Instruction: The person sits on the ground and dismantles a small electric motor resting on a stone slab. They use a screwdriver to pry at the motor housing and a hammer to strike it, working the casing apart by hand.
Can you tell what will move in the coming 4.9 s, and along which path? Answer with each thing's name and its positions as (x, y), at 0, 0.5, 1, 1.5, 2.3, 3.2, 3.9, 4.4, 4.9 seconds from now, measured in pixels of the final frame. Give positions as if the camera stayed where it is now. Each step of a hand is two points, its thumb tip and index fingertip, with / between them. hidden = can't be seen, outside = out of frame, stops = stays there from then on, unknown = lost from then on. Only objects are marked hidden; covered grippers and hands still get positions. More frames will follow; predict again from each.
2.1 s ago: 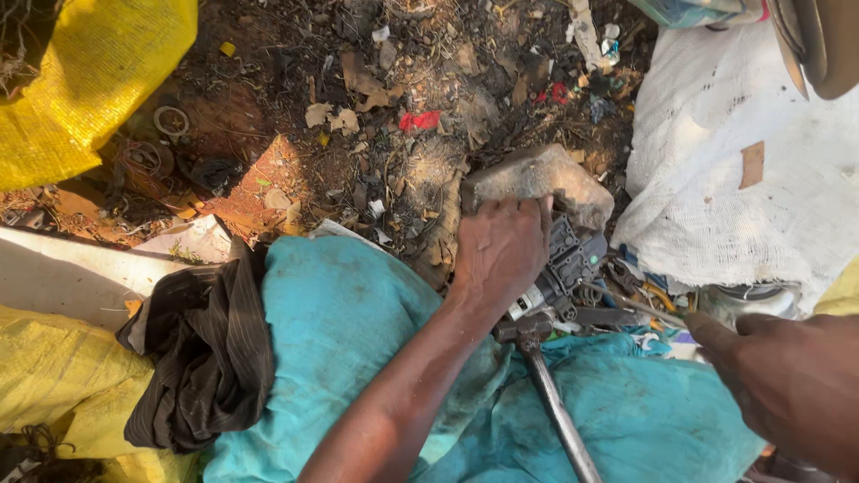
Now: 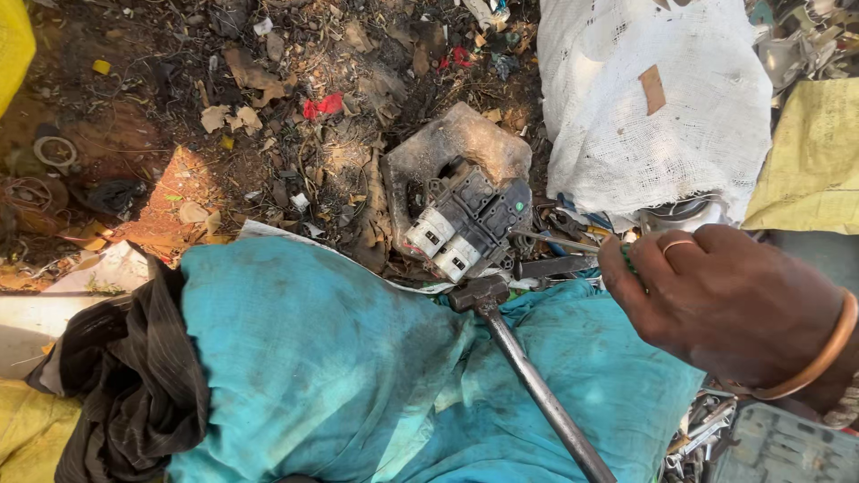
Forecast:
small grey motor assembly with two white cylinders: (467, 225) (467, 225) (456, 210) (480, 248) (453, 216) (453, 209) (453, 202) (455, 211) (482, 229)
green-handled screwdriver: (623, 254) (625, 246) (619, 259) (606, 255) (622, 238) (622, 242) (628, 247) (607, 250) (603, 249)
right hand: (653, 289)/(620, 242) (687, 301)/(636, 235) (638, 288)/(609, 241) (650, 294)/(594, 242) (649, 270)/(626, 229) (651, 272)/(623, 225) (664, 270)/(645, 237) (555, 239)/(578, 226) (559, 242)/(587, 215)

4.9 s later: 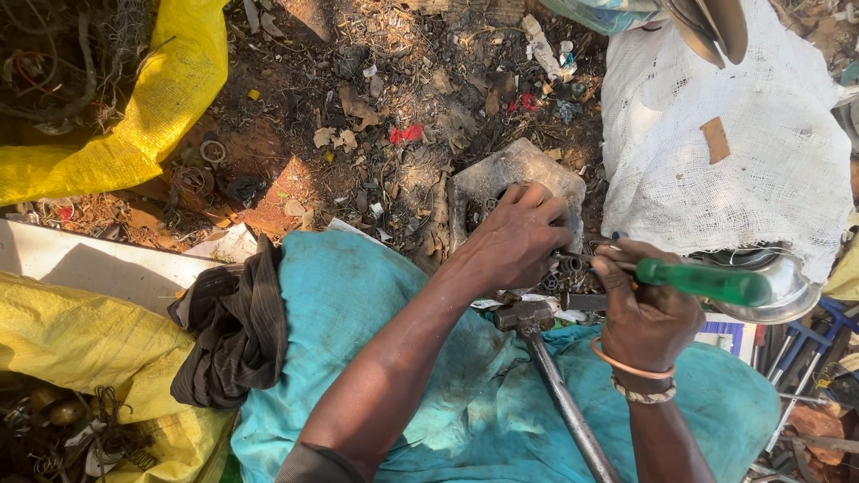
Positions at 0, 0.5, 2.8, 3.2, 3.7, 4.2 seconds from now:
small grey motor assembly with two white cylinders: (532, 250) (536, 255) (526, 353) (543, 282) (540, 263) (530, 252)
green-handled screwdriver: (642, 271) (717, 271) hidden (609, 309) stops
left hand: (545, 259)/(560, 247) (547, 253)/(564, 242) (262, 356)/(141, 308) (530, 316)/(537, 245) (528, 287)/(528, 224) (521, 282)/(520, 214)
right hand: (600, 261)/(629, 238) (650, 288)/(666, 267) unknown

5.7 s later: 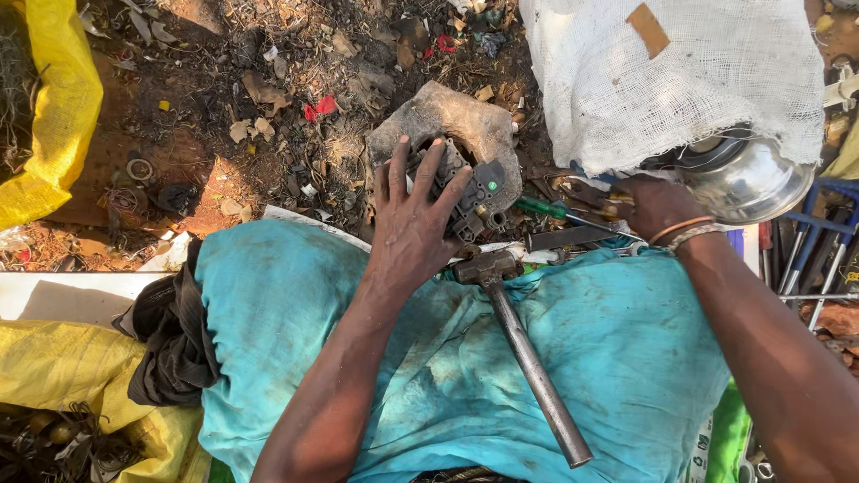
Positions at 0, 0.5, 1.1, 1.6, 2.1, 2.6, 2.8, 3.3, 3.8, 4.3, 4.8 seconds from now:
small grey motor assembly with two white cylinders: (459, 196) (460, 193) (449, 177) (447, 192) (450, 182) (449, 181) (449, 179) (451, 179) (453, 181) (454, 180) (452, 200)
yellow-handled pliers: hidden hidden (597, 200) (517, 315) (605, 237) (585, 235) (580, 233) (571, 238) (571, 241) (573, 242) (571, 249)
small brass piece: (473, 196) (473, 196) (473, 196) (473, 196) (473, 196) (473, 196) (473, 196) (473, 196) (473, 196) (476, 196) (501, 195)
left hand: (453, 241)/(470, 170) (450, 237)/(469, 169) (459, 224)/(454, 147) (450, 242)/(460, 168) (466, 228)/(458, 154) (471, 228)/(458, 153) (472, 227)/(456, 152) (474, 228)/(455, 151) (472, 229)/(455, 153) (471, 228)/(456, 156) (464, 268)/(478, 188)
right hand: (601, 206)/(608, 191) (601, 212)/(598, 195) (576, 243)/(565, 187) (521, 363)/(494, 305) (612, 275)/(588, 202) (585, 268)/(573, 204) (584, 270)/(569, 206) (575, 271)/(573, 207) (570, 267)/(573, 212) (569, 255)/(577, 223) (556, 261)/(565, 231)

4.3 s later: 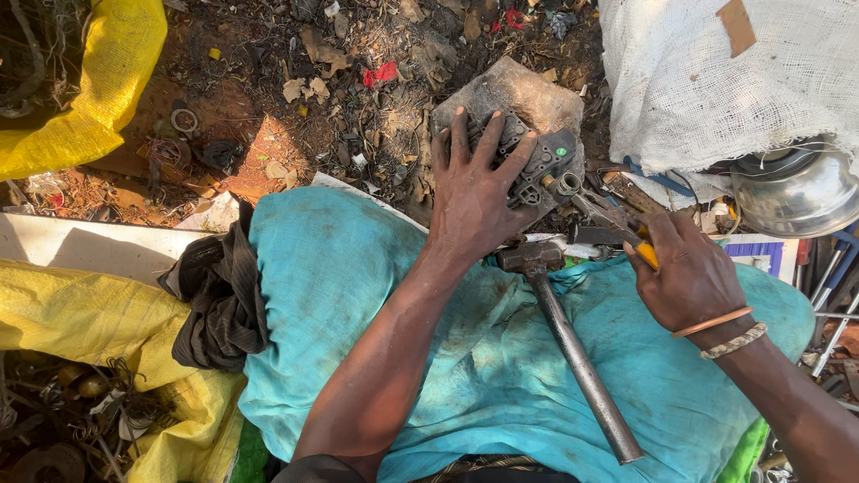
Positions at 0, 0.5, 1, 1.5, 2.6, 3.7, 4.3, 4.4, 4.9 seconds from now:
small grey motor assembly with two white cylinders: (528, 164) (522, 184) (506, 181) (506, 181) (523, 184) (508, 124) (520, 131) (528, 164) (538, 159)
yellow-handled pliers: (634, 239) (639, 247) (613, 261) (630, 214) (645, 203) (642, 205) (643, 204) (643, 206) (659, 212)
small brass piece: (550, 182) (587, 184) (557, 208) hidden hidden hidden hidden hidden hidden
left hand: (537, 214)/(535, 138) (525, 255)/(555, 174) (553, 236)/(567, 183) (473, 202)/(469, 173) (490, 228)/(505, 143) (511, 197)/(455, 109) (508, 200)/(459, 114) (505, 213)/(479, 121) (507, 212)/(503, 116)
right hand: (635, 251)/(648, 220) (627, 256)/(638, 226) (601, 268)/(605, 236) (627, 223)/(616, 185) (640, 212)/(645, 187) (636, 209)/(638, 195) (639, 208)/(640, 196) (638, 208)/(639, 194) (584, 381)/(589, 327)

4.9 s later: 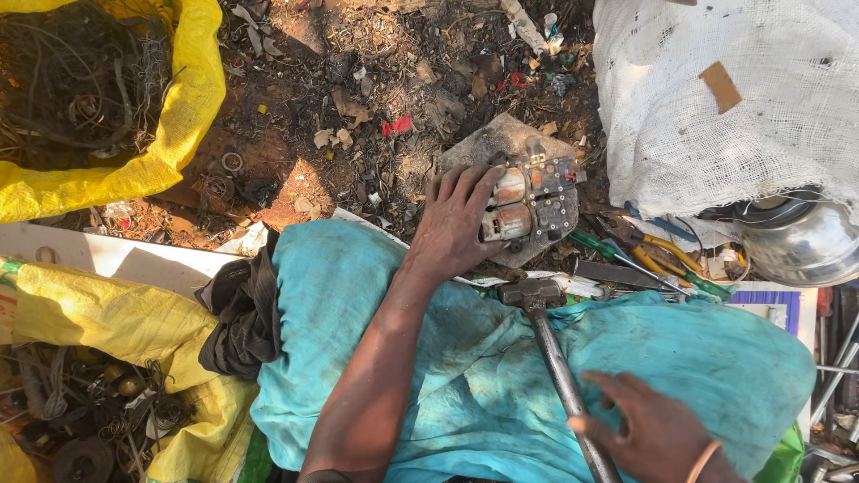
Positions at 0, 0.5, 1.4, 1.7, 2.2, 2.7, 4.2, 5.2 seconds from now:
steel hammer: (564, 384) (562, 386) (638, 331) (590, 303) (572, 298) (564, 287) (586, 264) (598, 298)
right hand: (577, 418)/(586, 364) (559, 382)/(552, 368) (598, 384)/(647, 333) (577, 338)/(608, 286) (569, 341)/(599, 287) (566, 323)/(596, 271) (585, 287)/(613, 234) (594, 322)/(620, 277)

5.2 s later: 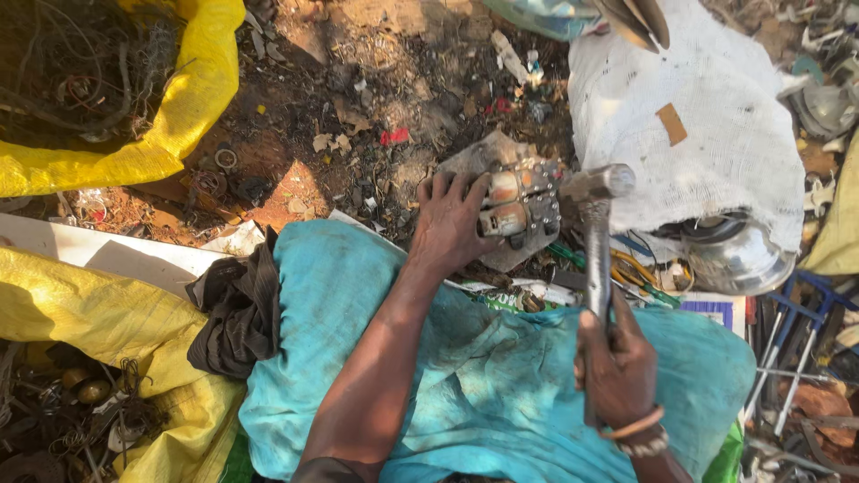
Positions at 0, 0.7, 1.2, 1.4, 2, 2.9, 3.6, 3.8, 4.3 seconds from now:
small grey motor assembly with two white cylinders: (518, 201) (519, 204) (519, 202) (521, 201) (532, 203) (512, 193) (504, 179) (503, 180) (510, 197)
steel hammer: (597, 284) (668, 285) (645, 277) (608, 274) (597, 298) (611, 307) (568, 311) (641, 298) (620, 333)
left hand: (496, 250)/(488, 176) (498, 249)/(488, 178) (498, 248)/(489, 176) (499, 248)/(490, 175) (501, 250)/(495, 178) (491, 239)/(478, 167) (487, 223)/(468, 160) (483, 228)/(465, 157) (498, 240)/(469, 168)
right hand: (584, 314)/(602, 276) (626, 337)/(660, 292) (612, 329)/(643, 285) (587, 306)/(616, 266) (584, 321)/(590, 293) (590, 337)/(604, 303) (555, 336)/(565, 304) (618, 347)/(629, 308) (611, 362)/(613, 331)

